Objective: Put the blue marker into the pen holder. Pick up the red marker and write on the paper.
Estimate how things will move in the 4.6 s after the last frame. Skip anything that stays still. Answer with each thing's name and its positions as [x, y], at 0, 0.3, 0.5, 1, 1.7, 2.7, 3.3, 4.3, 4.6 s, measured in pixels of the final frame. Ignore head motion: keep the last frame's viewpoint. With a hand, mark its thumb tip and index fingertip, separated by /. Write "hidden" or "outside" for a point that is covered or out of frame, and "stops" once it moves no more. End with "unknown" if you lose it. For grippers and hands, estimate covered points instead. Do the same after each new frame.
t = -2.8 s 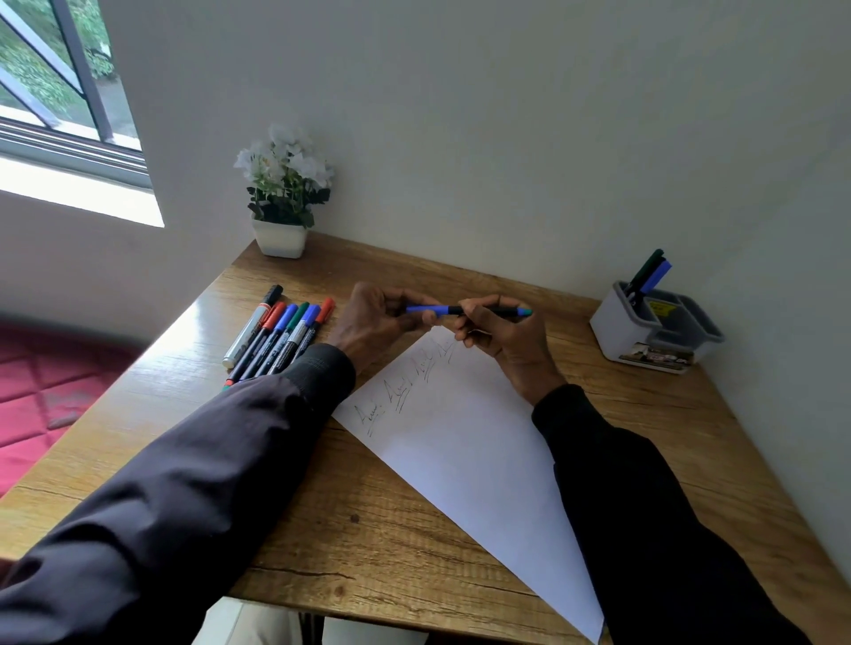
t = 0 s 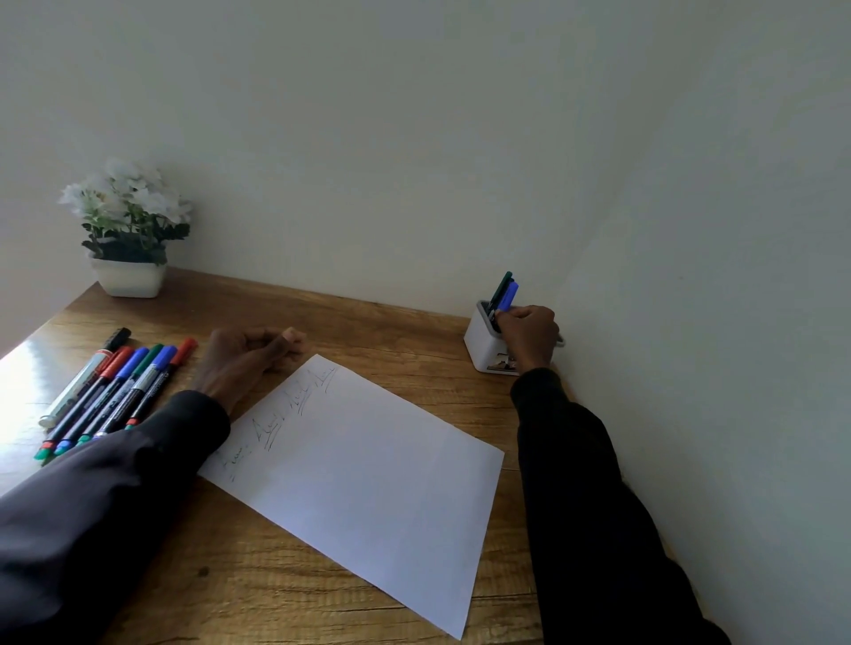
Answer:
red marker: [160, 382] [160, 382] [160, 382] [160, 382] [160, 382] [229, 376] [316, 335] [390, 353] [357, 400]
red marker cap: [182, 352] [182, 352] [182, 352] [182, 352] [182, 352] hidden [281, 369] [261, 351] [272, 365]
right hand: [502, 314]/[506, 315] [505, 311]/[508, 314] [505, 312]/[509, 314] [460, 329]/[459, 328] [254, 375]/[245, 369] [243, 374]/[229, 373] [305, 347]/[302, 343] [380, 345]/[344, 353] [310, 416]/[298, 423]

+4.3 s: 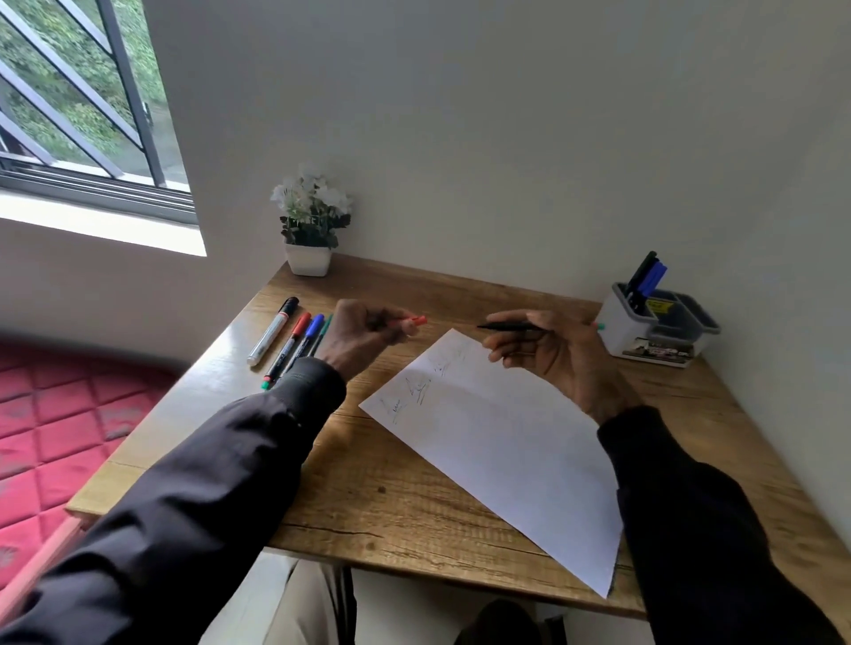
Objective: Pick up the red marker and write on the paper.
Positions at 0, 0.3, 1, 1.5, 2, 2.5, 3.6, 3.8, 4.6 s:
red marker: [532, 326] [499, 368] [470, 400] [469, 405] [465, 402] [467, 405] [475, 399] [476, 398] [480, 410]
red marker cap: [414, 321] [423, 333] [430, 350] [427, 354] stops
left hand: [411, 331]/[410, 321] [422, 339]/[424, 336] [424, 356]/[425, 348] [428, 356]/[431, 352] stops
right hand: [524, 317]/[489, 323] [458, 378]/[449, 383] [423, 414]/[427, 421] [417, 425]/[422, 426] [415, 418]/[417, 413] [415, 424]/[418, 427] [424, 414]/[432, 421] [427, 412]/[432, 419] [429, 425]/[437, 436]

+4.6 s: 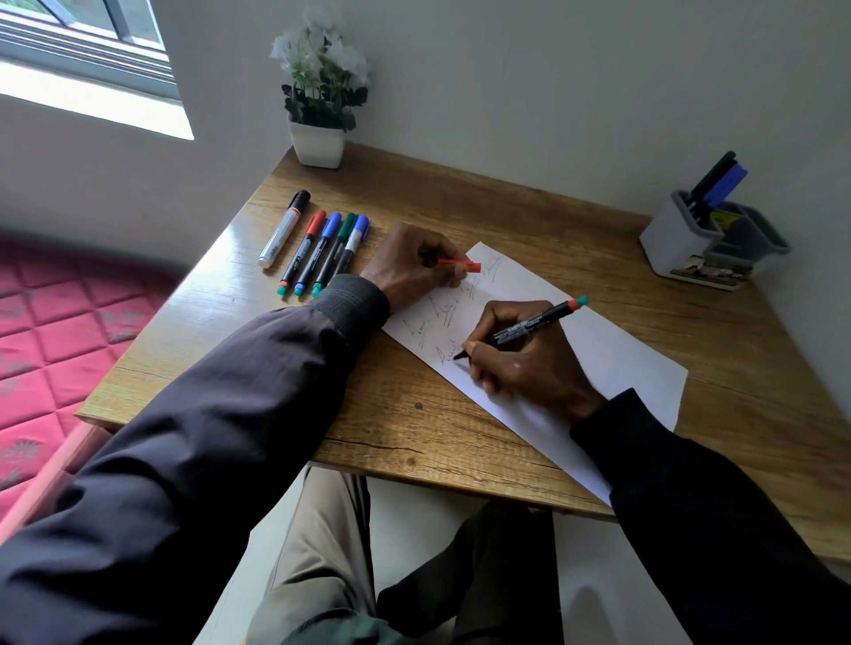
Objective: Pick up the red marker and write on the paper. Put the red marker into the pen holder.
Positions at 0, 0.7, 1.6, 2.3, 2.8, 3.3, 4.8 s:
red marker: [524, 327] [526, 335] [595, 251] [558, 258] [537, 259] [538, 248] [750, 192]
red marker cap: [463, 266] [462, 266] [469, 258] [483, 251] [498, 251] [521, 222] [789, 166]
left hand: [464, 270]/[464, 265] [465, 270]/[467, 266] [465, 260]/[466, 260] [466, 254]/[467, 254] [479, 258]/[482, 254] [495, 240]/[499, 225] [498, 250]/[503, 225]
right hand: [468, 341]/[477, 352] [466, 351]/[472, 358] [543, 243]/[526, 248] [522, 252]/[515, 258] [522, 252]/[518, 257] [529, 252]/[529, 253] [725, 205]/[730, 204]

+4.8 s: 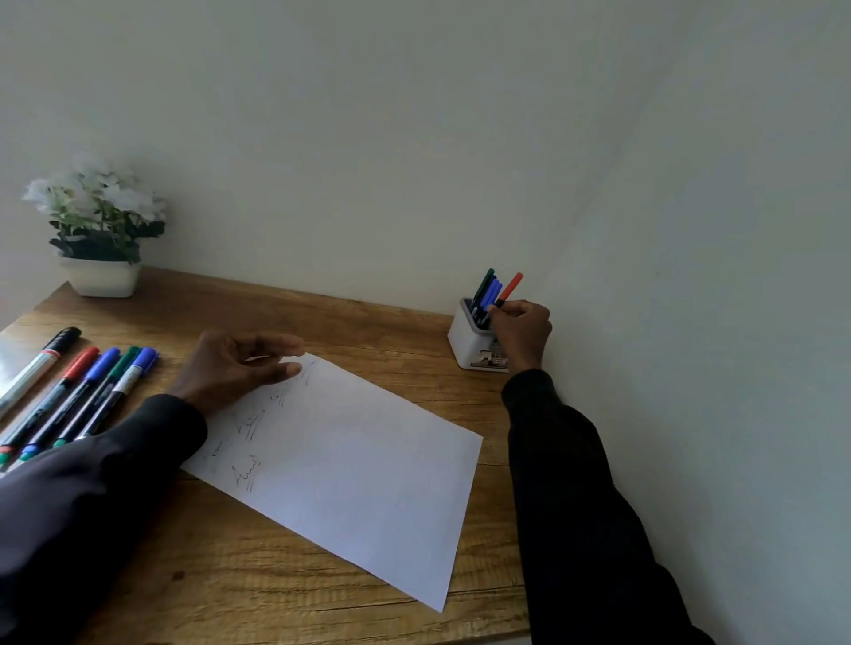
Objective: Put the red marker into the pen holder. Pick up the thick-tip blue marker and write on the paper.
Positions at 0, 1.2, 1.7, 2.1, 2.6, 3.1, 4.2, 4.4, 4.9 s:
red marker cap: [511, 285] [496, 298] stops
thick-tip blue marker: [117, 394] [117, 394] [117, 394] [117, 394] [88, 409] [197, 384] [287, 355] [373, 329] [313, 404]
blue marker cap: [145, 359] [145, 359] [145, 359] hidden hidden hidden [264, 354] [220, 334] [249, 364]
left hand: [297, 369]/[300, 345] [297, 366]/[301, 346] [254, 364]/[261, 358] [127, 385]/[139, 372] [41, 394]/[55, 371] [96, 382]/[109, 366] [250, 369]/[259, 361] [199, 347]/[209, 349] [248, 368]/[256, 370]
right hand: [492, 310]/[497, 308] [504, 311]/[506, 305] [374, 366]/[374, 362] [239, 391]/[231, 387] [147, 395]/[122, 385] [224, 380]/[207, 377] [300, 335]/[271, 350] [368, 312]/[335, 321] [290, 416]/[288, 416]

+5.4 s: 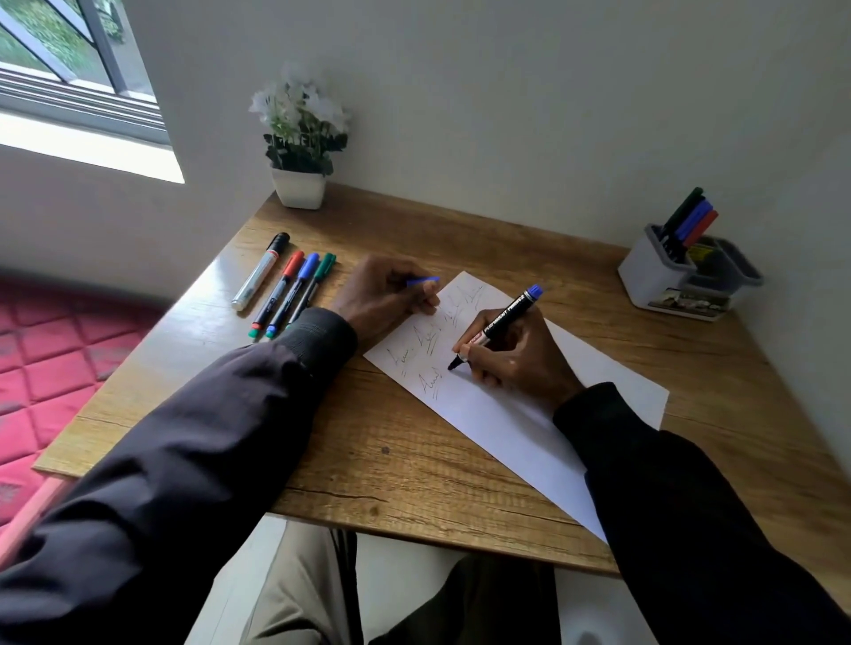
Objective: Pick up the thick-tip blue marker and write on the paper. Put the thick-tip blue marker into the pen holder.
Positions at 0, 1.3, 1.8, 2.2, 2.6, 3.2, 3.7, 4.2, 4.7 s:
thick-tip blue marker: [499, 326] [505, 323] [512, 317] [511, 315] [519, 322] [511, 342] [546, 301] [550, 297] [507, 305]
blue marker cap: [424, 281] [422, 283] [422, 283] [423, 282] [422, 283] [423, 285] [424, 285] [436, 287] [442, 296]
left hand: [434, 285]/[435, 290] [431, 290]/[433, 290] [432, 291]/[432, 291] [434, 289]/[433, 290] [434, 290]/[434, 290] [432, 294]/[434, 288] [438, 292]/[438, 288] [438, 291]/[446, 288] [445, 298]/[448, 296]
right hand: [464, 346]/[466, 352] [471, 340]/[475, 347] [471, 327]/[481, 340] [468, 320]/[474, 333] [474, 330]/[480, 342] [473, 350]/[478, 363] [498, 302]/[495, 308] [502, 289]/[493, 291] [494, 296]/[482, 299]

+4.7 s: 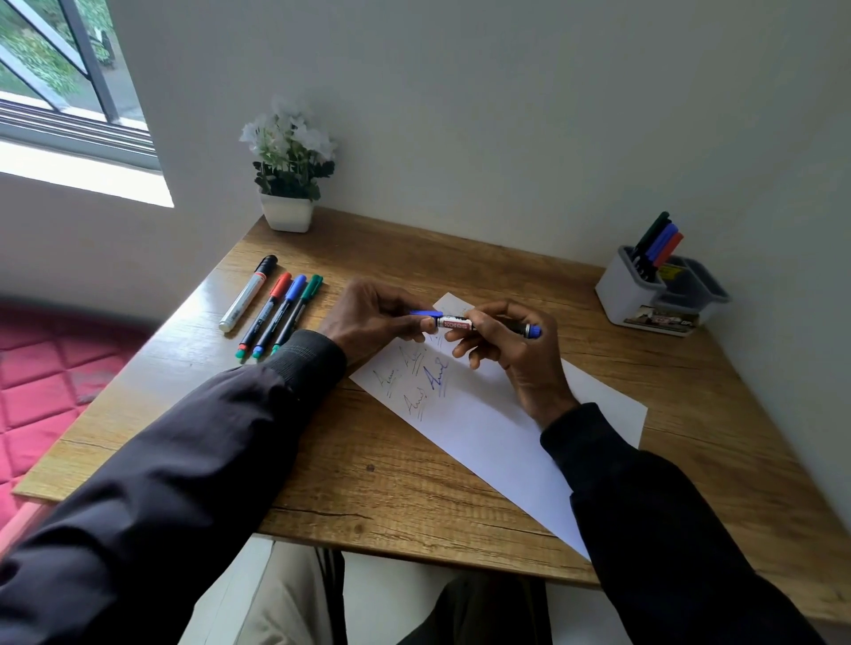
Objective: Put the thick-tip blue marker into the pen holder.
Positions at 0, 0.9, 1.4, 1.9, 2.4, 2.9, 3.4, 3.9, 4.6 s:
thick-tip blue marker: [475, 324] [476, 310] [478, 307] [477, 304] [553, 281] [700, 233] [676, 253] [660, 265] [649, 267]
blue marker cap: [425, 315] [427, 301] [442, 294] [451, 284] [545, 242] [737, 204] [704, 225] [682, 243] [659, 243]
left hand: [428, 318]/[432, 316] [432, 309]/[437, 309] [430, 288]/[441, 296] [441, 280]/[448, 287] [448, 289]/[452, 300] [458, 292]/[459, 304] stops
right hand: [476, 315]/[465, 318] [476, 302]/[462, 309] [472, 312]/[471, 300] [481, 303]/[473, 307] [554, 279]/[551, 277] [701, 234]/[700, 237] [674, 255]/[678, 255] [660, 267]/[666, 263] [666, 260]/[666, 263]

